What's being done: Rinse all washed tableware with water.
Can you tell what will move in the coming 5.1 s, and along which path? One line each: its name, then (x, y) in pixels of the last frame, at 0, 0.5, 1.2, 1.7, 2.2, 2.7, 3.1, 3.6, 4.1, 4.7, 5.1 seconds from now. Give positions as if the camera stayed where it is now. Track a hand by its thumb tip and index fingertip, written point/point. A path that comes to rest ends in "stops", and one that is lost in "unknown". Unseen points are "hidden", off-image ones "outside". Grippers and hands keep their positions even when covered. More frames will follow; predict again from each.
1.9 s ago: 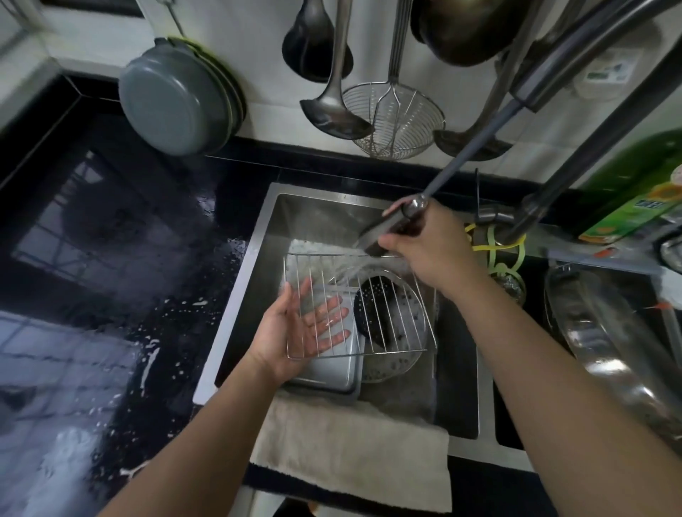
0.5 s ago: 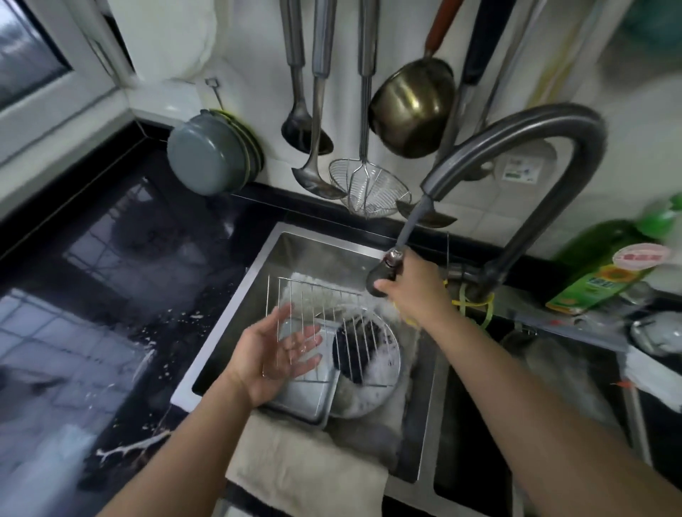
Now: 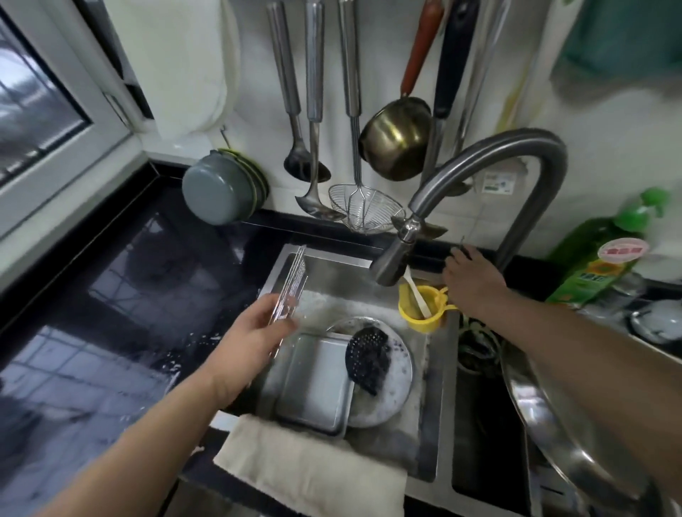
steel wire rack: (288, 296) (288, 337) (403, 408) (531, 387) (551, 434) (507, 377) stops
rectangular metal tray: (315, 382) (315, 382) (315, 382) (315, 382) (315, 382) (315, 382) (321, 381) (328, 380) (308, 361) (329, 363) (328, 372)
large steel pan: (575, 426) (575, 426) (613, 411) outside outside (505, 387) stops
pull-out faucet spray head: (394, 256) (394, 256) (394, 256) (394, 256) (394, 256) (394, 256) (394, 256) (394, 256) (394, 256) (376, 249) (338, 275)
thin faucet lever: (458, 250) (454, 260) (454, 260) (454, 260) (454, 260) (454, 260) (454, 260) (456, 259) (457, 258) (447, 259) (438, 260)
left hand: (298, 318)/(302, 301) (290, 363)/(285, 365) (424, 464)/(412, 443) (543, 473)/(540, 443) outside (297, 403)/(304, 403) unknown
right hand: (451, 289)/(445, 266) (442, 436)/(443, 416) (559, 410)/(546, 376) (634, 401)/(609, 373) (573, 404)/(545, 359) (462, 393)/(451, 354) (419, 355)/(419, 330) (417, 351)/(420, 329) (421, 266)/(436, 249) (390, 231)/(394, 209) (337, 261)/(348, 251)

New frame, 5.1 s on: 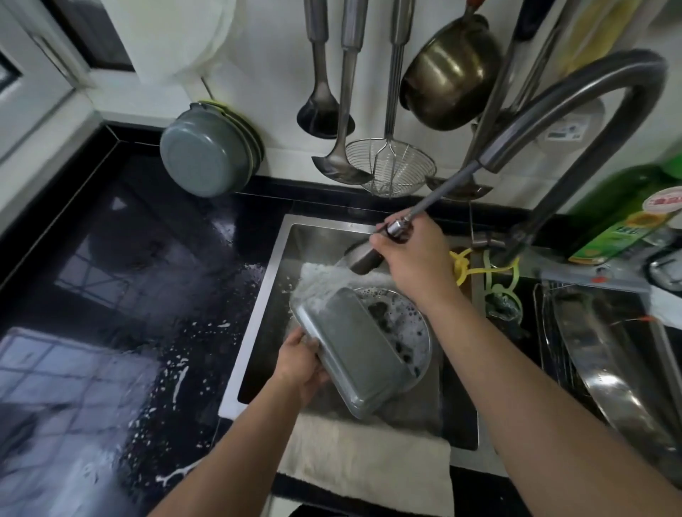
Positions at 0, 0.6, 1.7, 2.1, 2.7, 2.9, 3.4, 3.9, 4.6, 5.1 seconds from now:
rectangular metal tray: (352, 350) (340, 309) (348, 333) (356, 331) (371, 325) (370, 320) (367, 328) (311, 326) (548, 371) (658, 366)
pull-out faucet spray head: (373, 248) (396, 282) (403, 252) (378, 250) (383, 260) (402, 252) (420, 255) (435, 211) stops
thin faucet lever: (471, 222) (471, 222) (471, 222) (471, 222) (471, 222) (471, 222) (471, 222) (491, 203) (481, 222) (481, 222)
left hand: (316, 342)/(323, 328) (318, 316)/(319, 304) (314, 360)/(327, 353) (319, 349)/(330, 352) (319, 335)/(335, 331) (324, 331)/(332, 330) (327, 335)/(351, 330) (293, 294)/(295, 292) (552, 334)/(558, 326) outside
right hand: (372, 232)/(383, 220) (389, 267)/(401, 253) (397, 239)/(410, 229) (370, 237)/(385, 227) (373, 247)/(389, 238) (390, 242)/(403, 233) (404, 251)/(412, 231) (487, 247)/(480, 224) (619, 435)/(631, 373) outside

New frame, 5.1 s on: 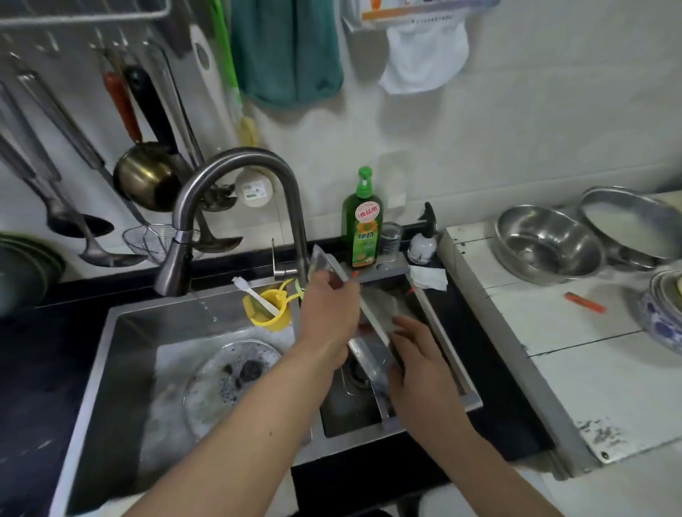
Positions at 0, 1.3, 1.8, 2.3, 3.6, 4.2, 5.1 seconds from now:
rectangular metal tray: (360, 318) (405, 319) (398, 316) stops
black perforated disc: (243, 375) (243, 375) (243, 375) (243, 375) (150, 362) (158, 367) (178, 391)
large steel pan: (389, 320) (370, 333) (320, 329) stops
pull-out faucet spray head: (175, 267) (175, 267) (175, 267) (175, 267) (175, 267) (175, 267) (185, 321)
left hand: (354, 281)/(356, 277) (358, 342)/(354, 344) (242, 399)/(250, 396) (195, 423)/(199, 420) (124, 384)/(133, 369) (135, 394)/(144, 381) (157, 412)/(156, 397)
right hand: (395, 368)/(382, 340) (409, 346)/(420, 332) (320, 340)/(314, 317) (269, 361)/(266, 348) (241, 284)/(256, 263) (257, 289)/(263, 255) (173, 313)/(189, 300)

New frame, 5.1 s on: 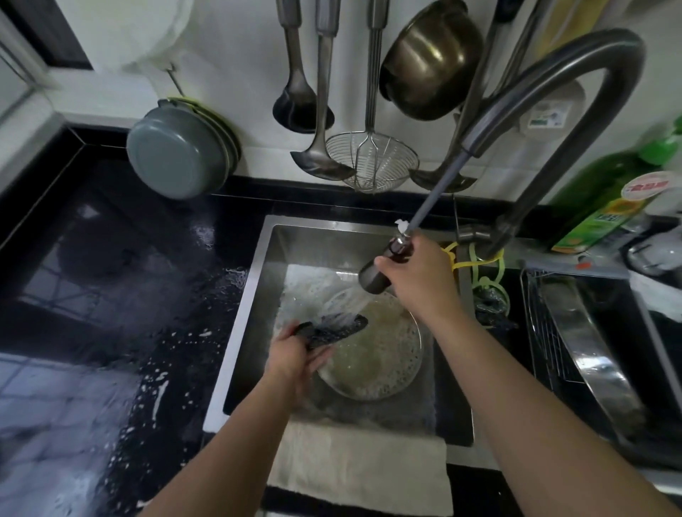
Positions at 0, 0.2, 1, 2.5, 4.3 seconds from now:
black perforated disc: (330, 329) (327, 326) (336, 317) (317, 347) (593, 424)
pull-out faucet spray head: (384, 268) (403, 293) (389, 280) (422, 207) (422, 207)
left hand: (306, 342)/(303, 324) (322, 337)/(326, 332) (319, 332)/(322, 316) (300, 355)/(345, 347) (321, 367)/(321, 369)
right hand: (374, 255)/(389, 243) (393, 281)/(407, 267) (382, 270)/(396, 255) (468, 300)/(462, 291) (466, 396)/(460, 364)

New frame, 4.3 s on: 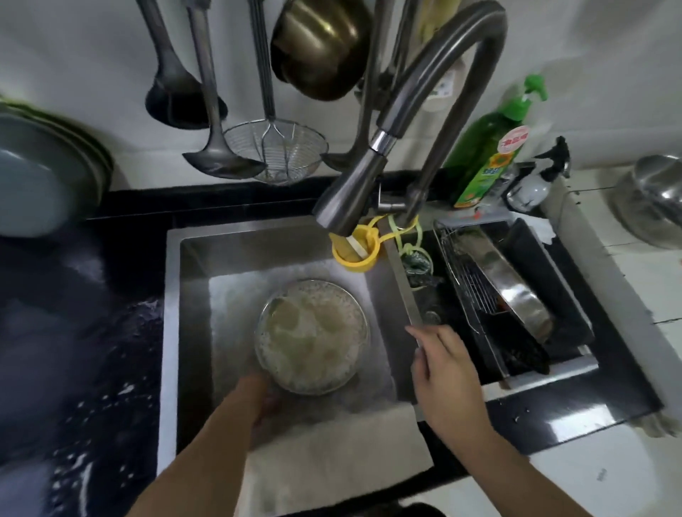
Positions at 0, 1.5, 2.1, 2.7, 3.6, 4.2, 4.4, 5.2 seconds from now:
round steel dish: (312, 337) (262, 300) (287, 321) (284, 328) (300, 335) (328, 327) (288, 327) (275, 314)
pull-out faucet spray head: (350, 192) (350, 192) (350, 192) (333, 293) (295, 267) (379, 262) (383, 258) (349, 289)
left hand: (275, 375)/(276, 377) (202, 317)/(212, 323) (255, 364)/(254, 345) (248, 364)/(236, 335) (268, 342)/(269, 312) (309, 309)/(299, 315) (297, 293)/(307, 299) (240, 314)/(246, 296)
right hand: (421, 358)/(410, 331) (367, 237)/(380, 195) (375, 219)/(371, 176) (322, 276)/(331, 274) (288, 258)/(298, 259) (369, 252)/(380, 244) (376, 246)/(387, 241) (348, 287)/(354, 283)

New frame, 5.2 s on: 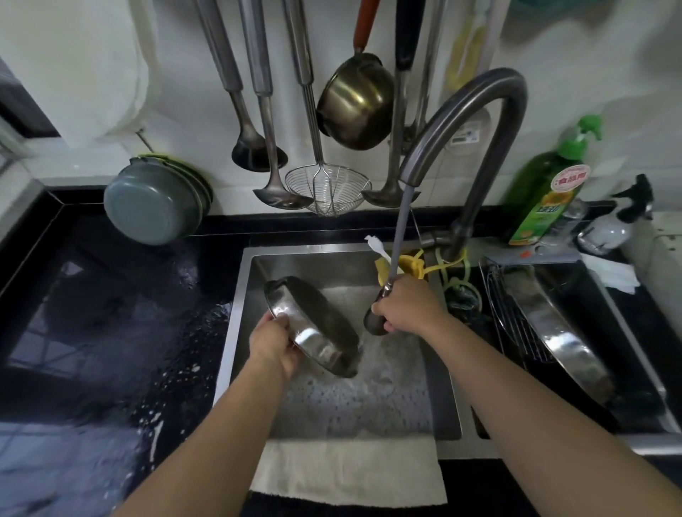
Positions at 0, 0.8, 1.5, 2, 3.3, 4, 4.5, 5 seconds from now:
round steel dish: (313, 326) (320, 340) (315, 344) (326, 345) (317, 329) (334, 352) (290, 355) (304, 351)
pull-out faucet spray head: (379, 312) (361, 289) (384, 270) (347, 327) (319, 322) (363, 299) (379, 228) (379, 228)
thin faucet lever: (417, 227) (417, 227) (417, 227) (417, 227) (417, 227) (417, 227) (435, 202) (430, 222)
left hand: (284, 321)/(292, 307) (292, 331)/(303, 318) (287, 329)/(296, 336) (277, 406)/(291, 401) (278, 376)/(283, 380) (315, 335)/(322, 342) (227, 298)/(247, 319) (239, 408)/(237, 400)
right hand: (378, 309)/(384, 307) (358, 284)/(367, 278) (380, 261)/(391, 269) (349, 320)/(356, 318) (328, 318)/(336, 317) (368, 306)/(370, 301) (429, 242)/(425, 235) (419, 342)/(412, 325)

